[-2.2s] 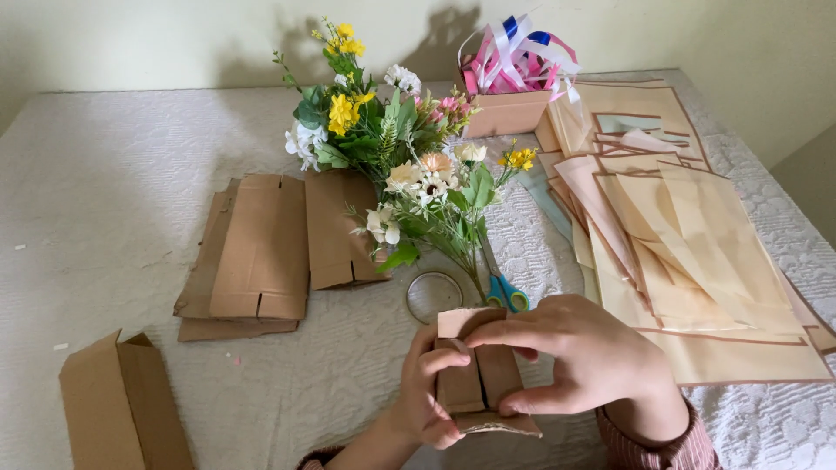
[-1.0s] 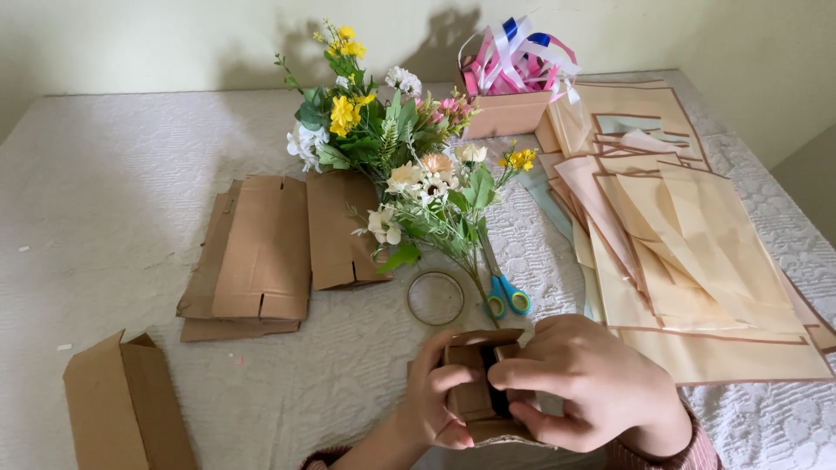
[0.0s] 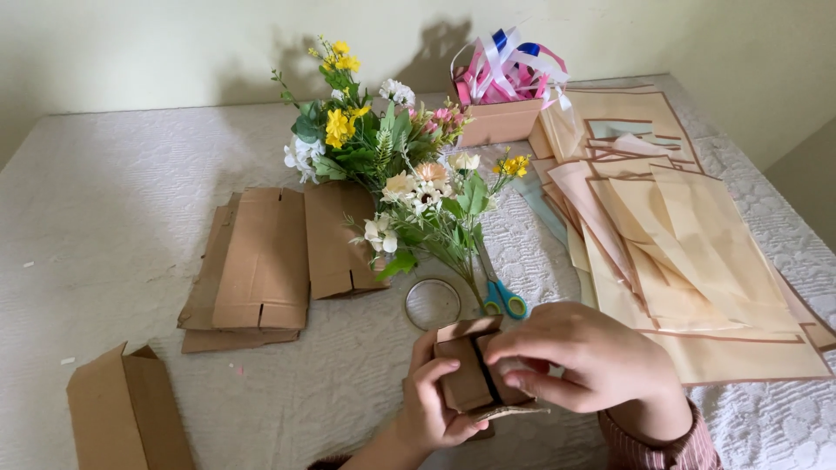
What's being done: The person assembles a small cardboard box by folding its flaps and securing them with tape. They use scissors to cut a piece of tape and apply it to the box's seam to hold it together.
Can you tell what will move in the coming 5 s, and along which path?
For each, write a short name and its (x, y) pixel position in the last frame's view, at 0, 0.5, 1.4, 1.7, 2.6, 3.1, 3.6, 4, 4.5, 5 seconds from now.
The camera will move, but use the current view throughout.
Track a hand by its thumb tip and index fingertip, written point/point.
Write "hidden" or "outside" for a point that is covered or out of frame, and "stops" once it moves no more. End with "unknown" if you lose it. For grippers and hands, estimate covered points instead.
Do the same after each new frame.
small brown cardboard box: (481, 372) (487, 368) (481, 374) (472, 370) (476, 372) (478, 372) (453, 362) (442, 366) (441, 378) (459, 374)
left hand: (480, 423)/(455, 362) (506, 413)/(450, 365) (506, 423)/(465, 373) (497, 414)/(443, 357) (500, 413)/(464, 375) (484, 417)/(464, 367) (427, 372)/(439, 315) (402, 363)/(432, 322) (406, 340)/(417, 326) (437, 412)/(437, 335)
right hand: (511, 376)/(491, 362) (535, 419)/(490, 297) (521, 430)/(475, 311) (512, 413)/(500, 354) (517, 420)/(477, 349) (518, 429)/(486, 343) (497, 422)/(481, 316) (470, 401)/(447, 337) (474, 429)/(456, 376) (486, 420)/(482, 378)

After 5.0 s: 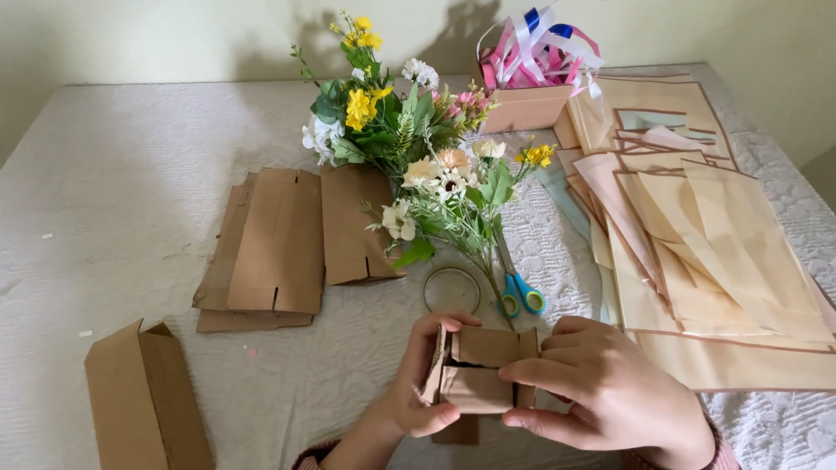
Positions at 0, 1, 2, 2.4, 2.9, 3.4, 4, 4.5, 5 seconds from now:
small brown cardboard box: (479, 371) (484, 370) (489, 371) (489, 360) (500, 369) (498, 377) (495, 384) (505, 376) (499, 382)
left hand: (455, 408)/(457, 330) (458, 394)/(431, 345) (446, 327)/(434, 304) (495, 385)/(465, 325) (486, 404)/(478, 334) (479, 411)/(493, 342) (475, 415)/(487, 351) (485, 456)/(490, 340) (484, 395)/(481, 320)
right hand: (506, 419)/(502, 376) (538, 385)/(514, 370) (504, 377)/(482, 333) (506, 376)/(501, 340) (508, 354)/(495, 333) (518, 336)/(536, 344) (513, 353)/(531, 355) (517, 349)/(515, 322) (533, 377)/(510, 363)

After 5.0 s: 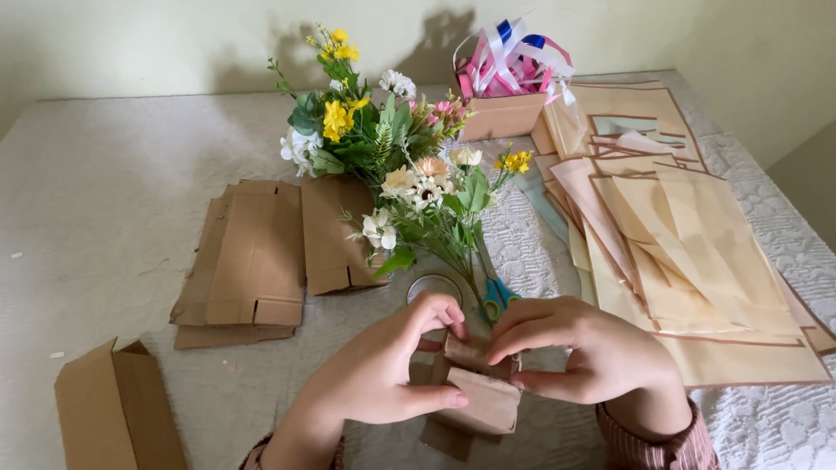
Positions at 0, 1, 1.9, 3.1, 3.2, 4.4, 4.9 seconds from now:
small brown cardboard box: (478, 386) (461, 358) (480, 354) (464, 353) stops
left hand: (464, 399)/(460, 325) (447, 329)/(441, 327) (489, 399)/(471, 324) (467, 380)/(452, 321) (468, 380)/(454, 321) (464, 395)/(459, 354) (471, 399)/(461, 354)
right hand: (510, 379)/(488, 367) (466, 405)/(465, 327) (500, 343)/(478, 316) (484, 358)/(462, 313) (484, 357)/(468, 320) (482, 363)/(468, 331) (483, 361)/(470, 330)

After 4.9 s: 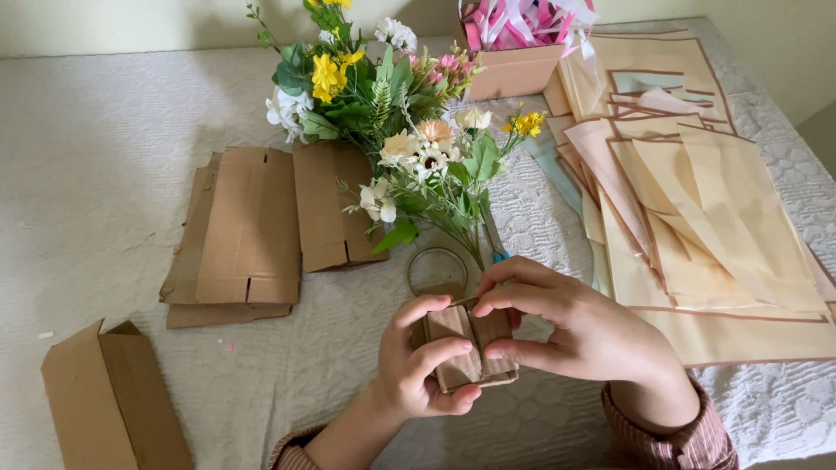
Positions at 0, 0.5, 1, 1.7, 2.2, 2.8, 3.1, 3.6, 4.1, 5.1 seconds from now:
right hand: (491, 353)/(476, 319) (492, 353)/(477, 318) (492, 352)/(475, 319) (495, 352)/(480, 320) (513, 354)/(479, 344) (515, 349)/(501, 343) (516, 344)/(489, 351) (503, 338)/(499, 339) (509, 341)/(510, 334) (487, 343)/(464, 318)

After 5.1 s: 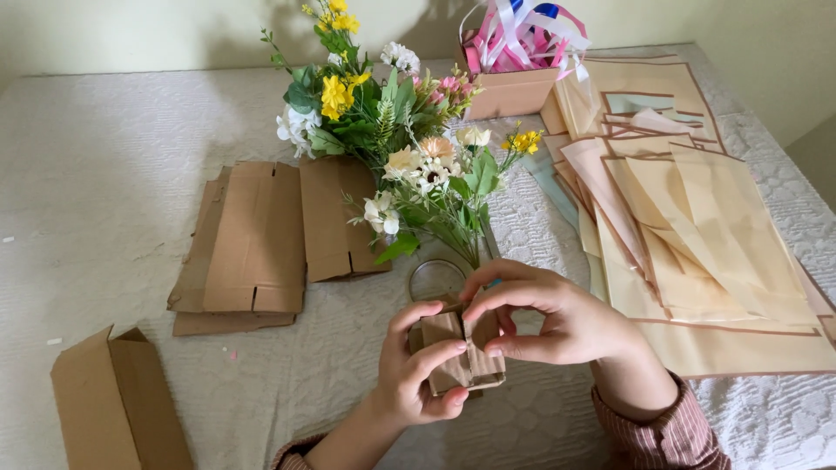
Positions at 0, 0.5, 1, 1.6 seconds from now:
left hand: (462, 391)/(459, 341) (464, 392)/(453, 334) (468, 376)/(447, 324) (463, 364)/(451, 333)
right hand: (487, 349)/(466, 324) (492, 360)/(458, 317) (493, 359)/(457, 307) (489, 358)/(456, 304)

